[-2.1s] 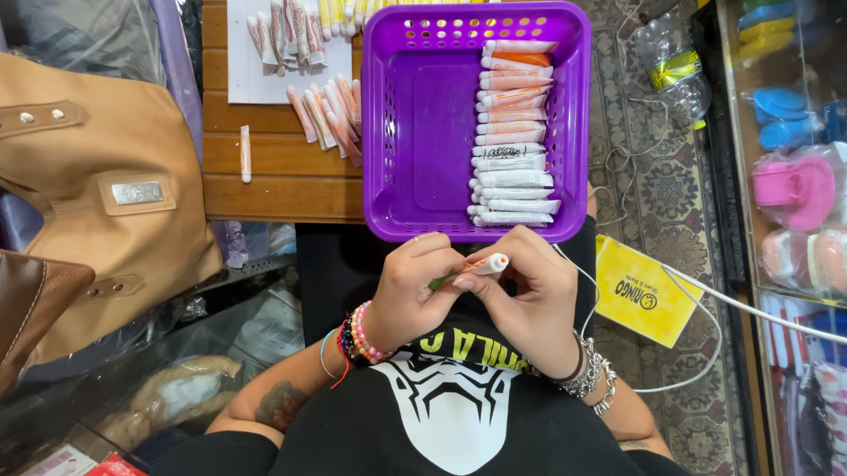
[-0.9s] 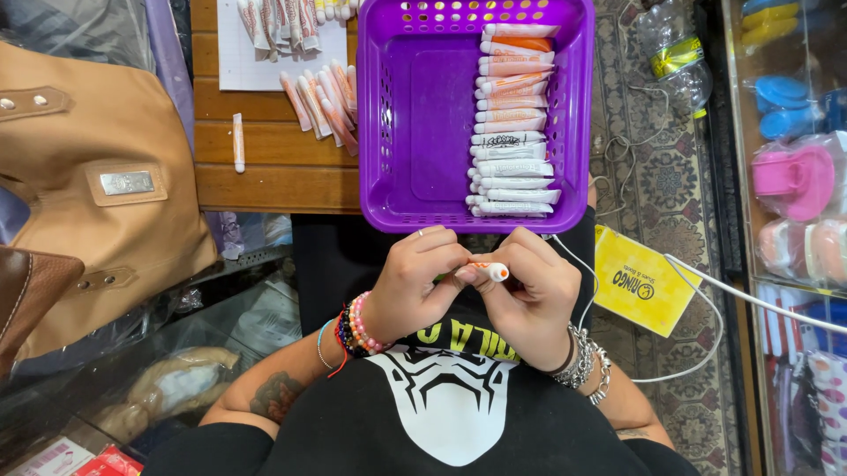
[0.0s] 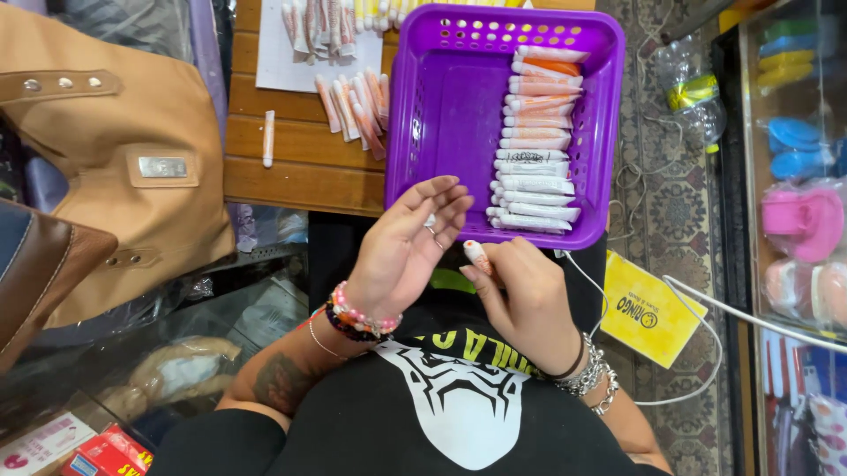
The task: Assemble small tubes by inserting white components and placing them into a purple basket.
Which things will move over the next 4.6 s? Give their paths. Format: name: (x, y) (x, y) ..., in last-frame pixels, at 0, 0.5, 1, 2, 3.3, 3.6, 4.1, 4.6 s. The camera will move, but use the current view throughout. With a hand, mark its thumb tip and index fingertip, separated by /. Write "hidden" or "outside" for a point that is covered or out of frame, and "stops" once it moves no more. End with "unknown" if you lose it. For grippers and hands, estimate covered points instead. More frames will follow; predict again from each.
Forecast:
small orange and white tube: (478, 258) (466, 247) (492, 274) (508, 253) (574, 200) (573, 223) (548, 49) hidden
left hand: (434, 201)/(452, 179) (454, 212)/(484, 184) (468, 239)/(513, 201) (491, 227)/(484, 248) (549, 171)/(534, 184) (558, 198)/(549, 203) (525, 50)/(509, 55) (316, 114)/(304, 117)
right hand: (467, 265)/(476, 261) (465, 257)/(475, 251) (481, 270)/(472, 275) (490, 258)/(496, 245) (622, 196)/(592, 201) (584, 202)/(569, 197) (593, 216)/(592, 195) (616, 221)/(616, 213)

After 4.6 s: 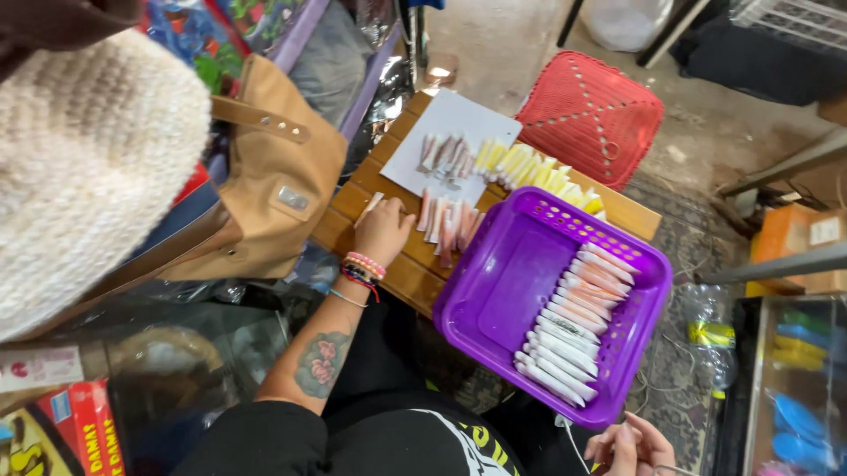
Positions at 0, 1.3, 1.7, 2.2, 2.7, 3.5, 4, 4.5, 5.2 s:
small orange and white tube: (425, 210) (527, 350) (505, 389) (512, 377) (516, 373) (557, 406) (545, 410) (522, 391) (517, 390)
left hand: (412, 217)/(402, 215) (507, 345)/(508, 337) (516, 381)/(529, 384) (556, 394)/(528, 378) (545, 392)/(525, 385) (514, 387)/(506, 393) (539, 410)/(549, 395) (541, 397)/(541, 389) (541, 393)/(557, 385)
right hand: (626, 425)/(628, 418) (533, 358)/(526, 345) (528, 402)/(500, 409) (536, 408)/(522, 385) (542, 405)/(542, 382) (575, 412)/(582, 408) (563, 430)/(563, 400) (552, 416)/(561, 392) (547, 410)/(551, 388)

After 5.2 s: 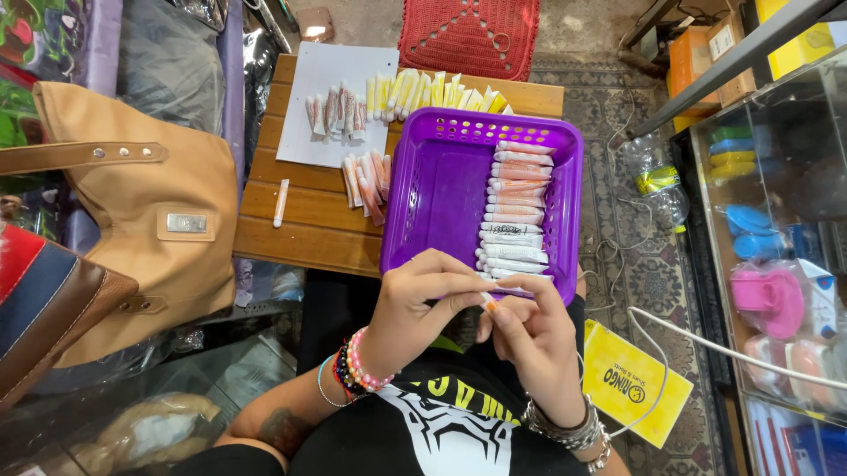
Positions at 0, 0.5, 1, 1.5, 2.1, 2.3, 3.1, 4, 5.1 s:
small orange and white tube: (488, 303) (512, 295) (522, 150) hidden hidden hidden hidden hidden hidden
small orange and white tube: hidden hidden hidden hidden (343, 179) (358, 189) (461, 317) (482, 316) (499, 342)
left hand: (481, 295)/(491, 281) (508, 287)/(501, 288) (502, 136)/(485, 162) (347, 161)/(337, 178) (346, 193)/(340, 197) (362, 203)/(361, 193) (450, 307)/(457, 300) (448, 289)/(437, 315) (483, 342)/(489, 332)
right hand: (498, 308)/(497, 286) (516, 301)/(516, 272) (606, 274)/(608, 261) (589, 271)/(631, 256) (542, 276)/(550, 261) (523, 276)/(522, 268) (475, 321)/(454, 331) (481, 320)/(477, 297) (493, 337)/(488, 336)

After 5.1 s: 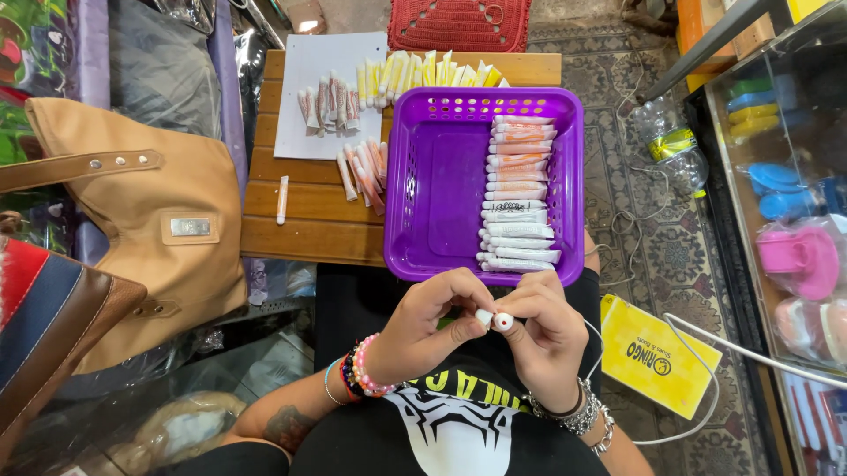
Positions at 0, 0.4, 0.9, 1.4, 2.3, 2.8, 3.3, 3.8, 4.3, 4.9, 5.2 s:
small orange and white tube: (504, 320) (492, 303) (489, 307) (484, 288) (512, 174) hidden hidden hidden hidden hidden hidden
small orange and white tube: (345, 176) (345, 176) (345, 176) (345, 176) (345, 176) (338, 172) (332, 161) (496, 249) (531, 274) (533, 297) (524, 305)
left hand: (486, 322)/(492, 310) (481, 302)/(474, 292) (482, 301)/(480, 293) (477, 281)/(479, 277) (500, 175)/(484, 174) (337, 172)/(332, 178) (340, 170)/(339, 181) (492, 262)/(499, 251) (512, 267)/(530, 249) (525, 283)/(538, 283) (522, 294)/(534, 289)
right hand: (497, 316)/(493, 315) (501, 307)/(504, 289) (489, 310)/(475, 304) (487, 301)/(485, 269) (598, 257)/(587, 249) (604, 256)/(661, 227) (608, 268)/(639, 249) (499, 269)/(506, 235) (524, 289)/(526, 287) (515, 308)/(533, 312) (504, 312)/(529, 320)

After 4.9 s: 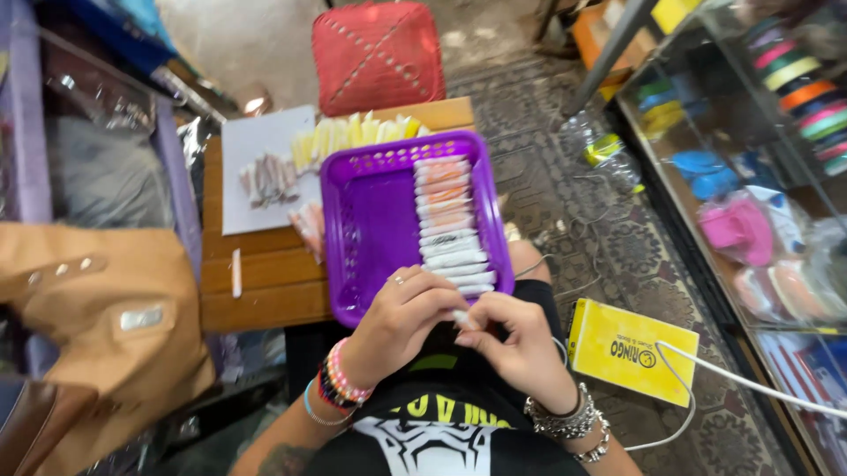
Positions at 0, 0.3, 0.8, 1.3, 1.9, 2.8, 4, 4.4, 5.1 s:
small orange and white tube: (464, 320) (454, 329) (432, 312) (430, 320) (429, 319) (457, 362) (407, 377) (260, 277) (255, 268)
left hand: (451, 309)/(463, 307) (447, 320)/(458, 313) (417, 308)/(421, 300) (419, 317)/(410, 322) (415, 319)/(413, 310) (411, 352)/(416, 347) (367, 359)/(377, 353) (236, 275)/(235, 279) (312, 230)/(304, 238)
right hand: (456, 334)/(473, 334) (445, 339)/(470, 342) (441, 320)/(441, 305) (443, 318)/(448, 311) (442, 319)/(444, 307) (431, 363)/(443, 348) (417, 376)/(388, 361) (420, 328)/(404, 324) (428, 325)/(419, 328)

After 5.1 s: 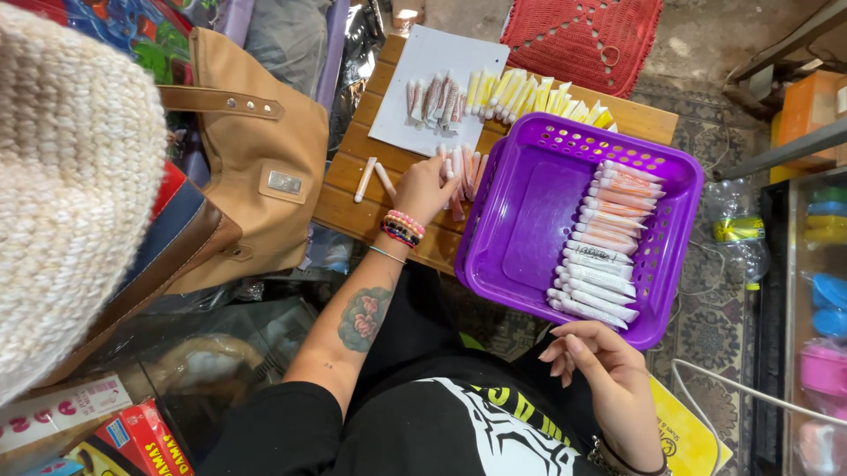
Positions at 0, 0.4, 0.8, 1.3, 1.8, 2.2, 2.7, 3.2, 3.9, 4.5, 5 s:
small orange and white tube: (446, 172) (483, 226) (563, 320) (594, 339) (643, 359) (630, 356) (657, 392) (643, 403) (635, 415) (631, 408) (632, 385)
left hand: (457, 177)/(445, 180) (462, 210)/(460, 204) (546, 312)/(540, 310) (574, 327)/(542, 327) (590, 339)/(608, 339) (582, 332)/(578, 326) (593, 357)/(586, 351) (594, 373)/(594, 363) (591, 382)/(588, 374) (590, 377)/(591, 370) (598, 374)/(594, 359)
right hand: (571, 339)/(554, 334) (552, 359)/(550, 313) (555, 326)/(531, 320) (584, 340)/(566, 334) (620, 356)/(595, 345) (603, 351)/(595, 341) (622, 378)/(605, 369) (612, 391)/(591, 381) (605, 401)/(585, 395) (603, 393)/(584, 388) (586, 370)/(604, 358)

